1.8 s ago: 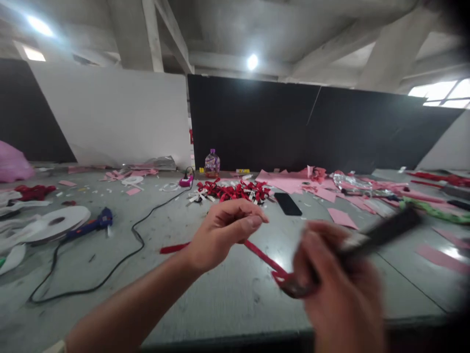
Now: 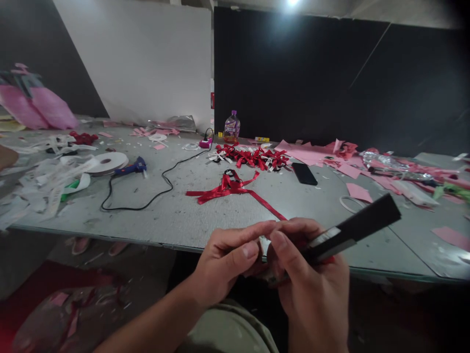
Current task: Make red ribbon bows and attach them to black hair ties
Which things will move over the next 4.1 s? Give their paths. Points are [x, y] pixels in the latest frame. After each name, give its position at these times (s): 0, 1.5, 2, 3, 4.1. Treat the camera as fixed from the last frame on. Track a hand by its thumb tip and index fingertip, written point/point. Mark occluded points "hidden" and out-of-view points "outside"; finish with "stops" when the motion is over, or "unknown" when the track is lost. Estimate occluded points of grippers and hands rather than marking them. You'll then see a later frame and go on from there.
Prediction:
red-handled utility knife: [327, 244] [252, 232] [275, 227] [262, 219] [276, 213]
left hand: [258, 248]/[276, 224] [243, 275]/[250, 208] [244, 269]/[245, 202] [244, 261]/[250, 204] [252, 253]/[257, 202]
right hand: [274, 234]/[281, 229] [250, 240]/[249, 229] [265, 228]/[262, 228] [249, 220]/[249, 230] [253, 210]/[256, 221]

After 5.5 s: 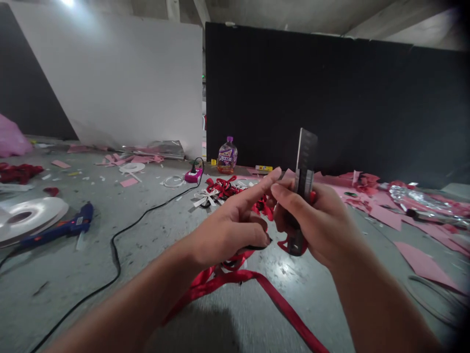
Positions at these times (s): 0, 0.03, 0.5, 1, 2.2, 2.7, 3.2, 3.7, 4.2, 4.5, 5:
red-handled utility knife: [302, 194] [301, 193] [295, 201] [280, 269] stops
black hair tie: [258, 245] [259, 244] [257, 230] [255, 219] [260, 206] [270, 210] [273, 233] [272, 238] [265, 240] [265, 233] [260, 249]
left hand: [267, 243]/[282, 174] [267, 243]/[282, 175] [259, 222]/[268, 173] [254, 215]/[267, 188] [231, 185]/[241, 170] [240, 186]/[260, 178] [247, 203]/[264, 194] [245, 197]/[261, 202] [224, 192]/[232, 197] [233, 190]/[241, 199] [259, 203]/[264, 197]
right hand: [271, 186]/[275, 208] [270, 186]/[276, 209] [270, 198]/[270, 198] [254, 206]/[253, 217] [280, 194]/[268, 209] [293, 185]/[281, 209] [302, 203]/[295, 236] [293, 202]/[291, 237] [294, 204]/[312, 248] [292, 204]/[296, 236] [259, 217]/[267, 218]

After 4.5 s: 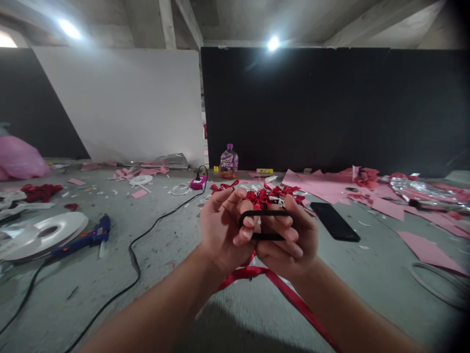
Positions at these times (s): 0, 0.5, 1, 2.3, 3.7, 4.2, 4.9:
black hair tie: [266, 225] [263, 238] [260, 227] [255, 225] [254, 195] [254, 224] [255, 210]
left hand: [236, 191]/[243, 197] [259, 200]/[263, 195] [262, 211]/[264, 193] [259, 207]/[258, 204] [208, 171]/[209, 175] [257, 206]/[257, 201] [253, 203]/[255, 193]
right hand: [286, 198]/[291, 224] [259, 210]/[267, 212] [259, 201]/[268, 212] [258, 207]/[262, 221] [296, 184]/[304, 197] [253, 205]/[257, 224] [262, 197]/[259, 210]

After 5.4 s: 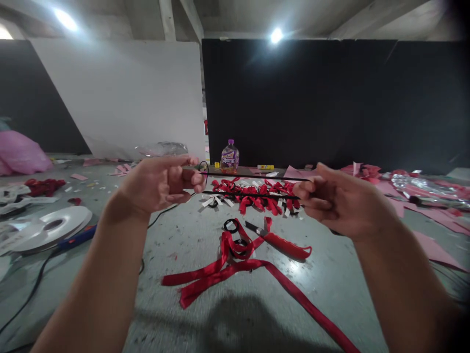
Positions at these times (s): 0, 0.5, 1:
black hair tie: [252, 186] [261, 221] [258, 211]
left hand: [206, 163]/[205, 167] [268, 212]/[266, 204] [261, 208]/[266, 185]
right hand: [305, 171]/[309, 191] [260, 206]/[265, 224] [263, 199]/[267, 221]

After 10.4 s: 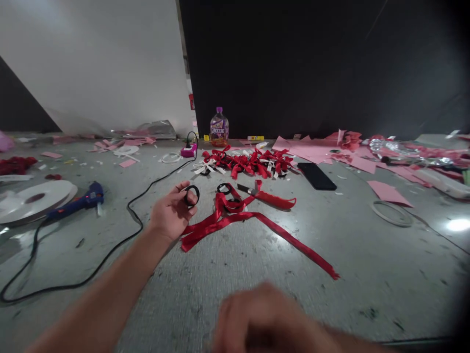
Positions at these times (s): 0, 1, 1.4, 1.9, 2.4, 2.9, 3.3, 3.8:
red-handled utility knife: [269, 198] [269, 198] [269, 198] [269, 198] [270, 199] [278, 193] [292, 193] [284, 195]
black hair tie: [192, 195] [201, 190] [202, 193] [204, 193] [206, 194] [203, 193] [205, 191] [230, 205]
left hand: [187, 194]/[187, 184] [201, 195]/[206, 200] [206, 199]/[201, 187] [207, 198]/[195, 182] [201, 194]/[200, 188] [203, 192]/[198, 188] [209, 197]/[209, 193] [220, 215]/[234, 207]

